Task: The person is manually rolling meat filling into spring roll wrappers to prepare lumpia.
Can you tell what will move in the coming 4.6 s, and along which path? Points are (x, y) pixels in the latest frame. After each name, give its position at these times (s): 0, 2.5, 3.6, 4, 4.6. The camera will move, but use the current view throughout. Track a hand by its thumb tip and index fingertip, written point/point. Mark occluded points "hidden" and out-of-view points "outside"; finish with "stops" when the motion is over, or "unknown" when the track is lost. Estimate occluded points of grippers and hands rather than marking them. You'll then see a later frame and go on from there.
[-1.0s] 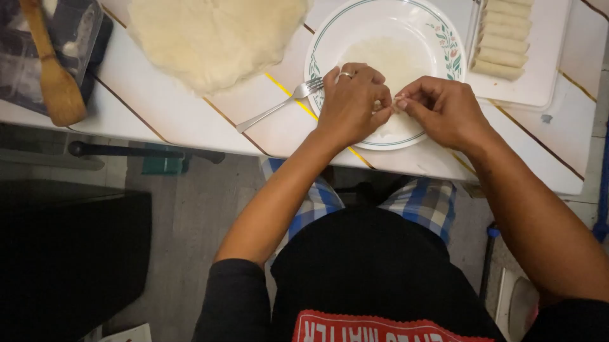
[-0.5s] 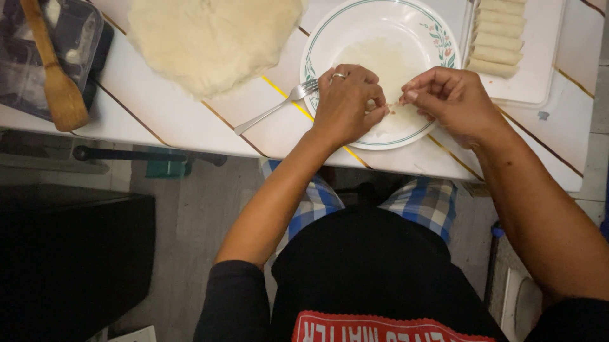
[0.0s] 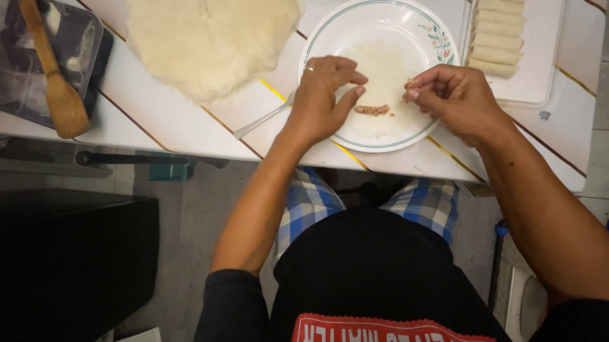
left hand: (360, 89)/(364, 82) (356, 86)/(352, 72) (354, 108)/(356, 96) (366, 105)/(364, 99) (368, 110)/(369, 103)
right hand: (406, 95)/(408, 88) outside (384, 108)/(380, 98) (386, 106)/(383, 102) (382, 112)/(380, 101)

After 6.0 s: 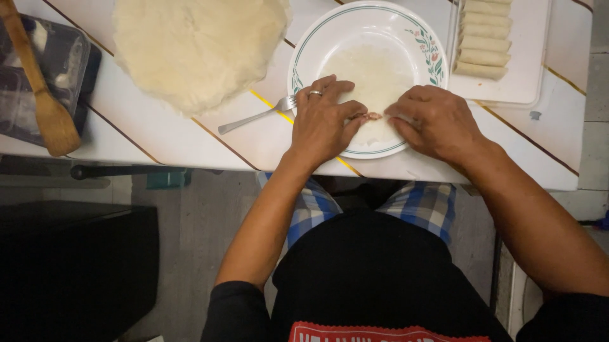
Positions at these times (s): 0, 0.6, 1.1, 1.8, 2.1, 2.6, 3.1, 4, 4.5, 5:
strip of meat filling: (369, 116) (369, 116) (368, 116) (367, 116) (367, 116) (363, 116) (356, 116) (363, 115) stops
left hand: (362, 120)/(362, 114) (362, 120)/(361, 113) (361, 121)/(362, 113) (360, 120)/(362, 112) (361, 122)/(362, 112) (349, 122)/(354, 111) (348, 120)/(351, 114) (345, 116)/(349, 106) (329, 103)/(337, 94) (324, 112)/(327, 100)
right hand: (395, 118)/(390, 114) (387, 119)/(385, 115) (384, 116)/(383, 114) (397, 116)/(392, 116) (391, 118)/(386, 120) (378, 123)/(373, 114) (363, 115)/(359, 113) (389, 107)/(382, 97) (412, 110)/(399, 91) (394, 105)/(385, 87)

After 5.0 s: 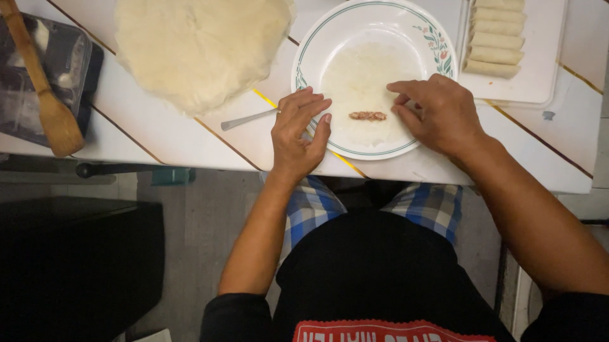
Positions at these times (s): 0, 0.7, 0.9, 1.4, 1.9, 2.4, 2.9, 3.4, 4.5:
left hand: (328, 114)/(331, 102) (326, 116)/(327, 103) (325, 116)/(326, 102) (321, 120)/(316, 104) (316, 111)/(312, 98) (318, 106)/(313, 93) stops
right hand: (400, 106)/(391, 88) (397, 118)/(385, 99) (400, 117)/(383, 105) (412, 78)/(403, 59) outside outside outside outside outside

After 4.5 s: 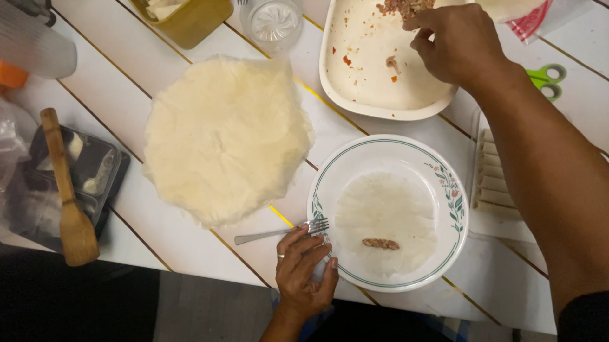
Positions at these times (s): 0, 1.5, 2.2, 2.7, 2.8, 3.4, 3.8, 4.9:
pinch of meat filling: hidden hidden hidden (371, 24) (368, 26) (432, 77) (423, 233) (399, 257)
left hand: (333, 257)/(329, 248) (329, 255)/(326, 245) (325, 250)/(320, 240) (323, 249)/(320, 240) (322, 248)/(318, 241) (328, 259)/(325, 251) (337, 259)/(334, 251) (340, 267)/(336, 254)
right hand: (421, 38)/(408, 25) (398, 30)/(396, 31) (388, 10)/(395, 9) (392, 20)/(386, 29) (374, 19)/(369, 21) (436, 73)/(437, 71) (428, 238)/(424, 226) (408, 261)/(400, 256)

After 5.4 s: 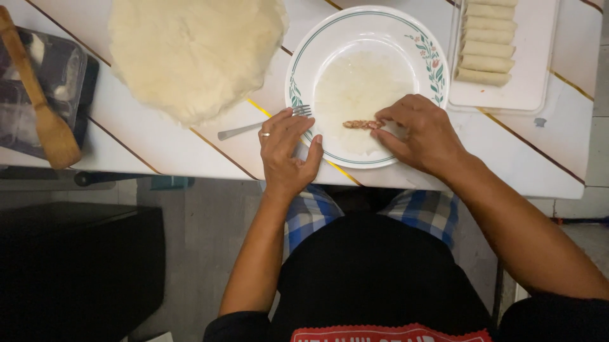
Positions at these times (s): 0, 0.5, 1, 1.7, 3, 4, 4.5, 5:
left hand: (319, 135)/(313, 120) (318, 137)/(314, 123) (322, 138)/(316, 123) (321, 139)/(317, 124) (321, 139)/(317, 125) (300, 134)/(301, 126) (292, 132)/(291, 124) (296, 134)/(293, 125)
right hand: (379, 129)/(378, 118) (392, 131)/(386, 114) (392, 129)/(386, 121) (396, 134)/(391, 127) (398, 132)/(391, 131) (417, 119)/(406, 108) (398, 130)/(388, 116) (393, 131)/(384, 116)

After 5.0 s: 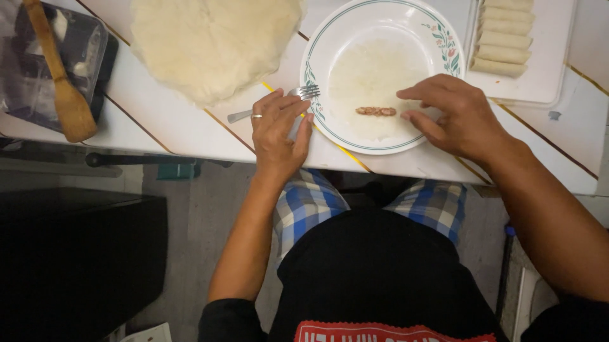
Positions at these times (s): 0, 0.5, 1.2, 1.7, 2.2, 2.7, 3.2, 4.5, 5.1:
thin round spring roll wrapper: (379, 91) (379, 91) (379, 91) (380, 89) (381, 80) stops
left hand: (311, 113)/(309, 103) (339, 126)/(340, 113) (352, 136)/(358, 119) (364, 140)/(366, 118) (361, 119)/(372, 109) (363, 115)/(375, 104) (370, 100)/(376, 86) (359, 102)/(367, 87) (356, 94)/(363, 82)
right hand: (408, 114)/(399, 98) (400, 139)/(395, 121) (393, 130)/(386, 123) (398, 124)/(392, 116) (393, 134)/(392, 115) (399, 124)/(394, 116) (403, 101)/(399, 89) (400, 118)/(394, 108) (404, 98)/(400, 88)

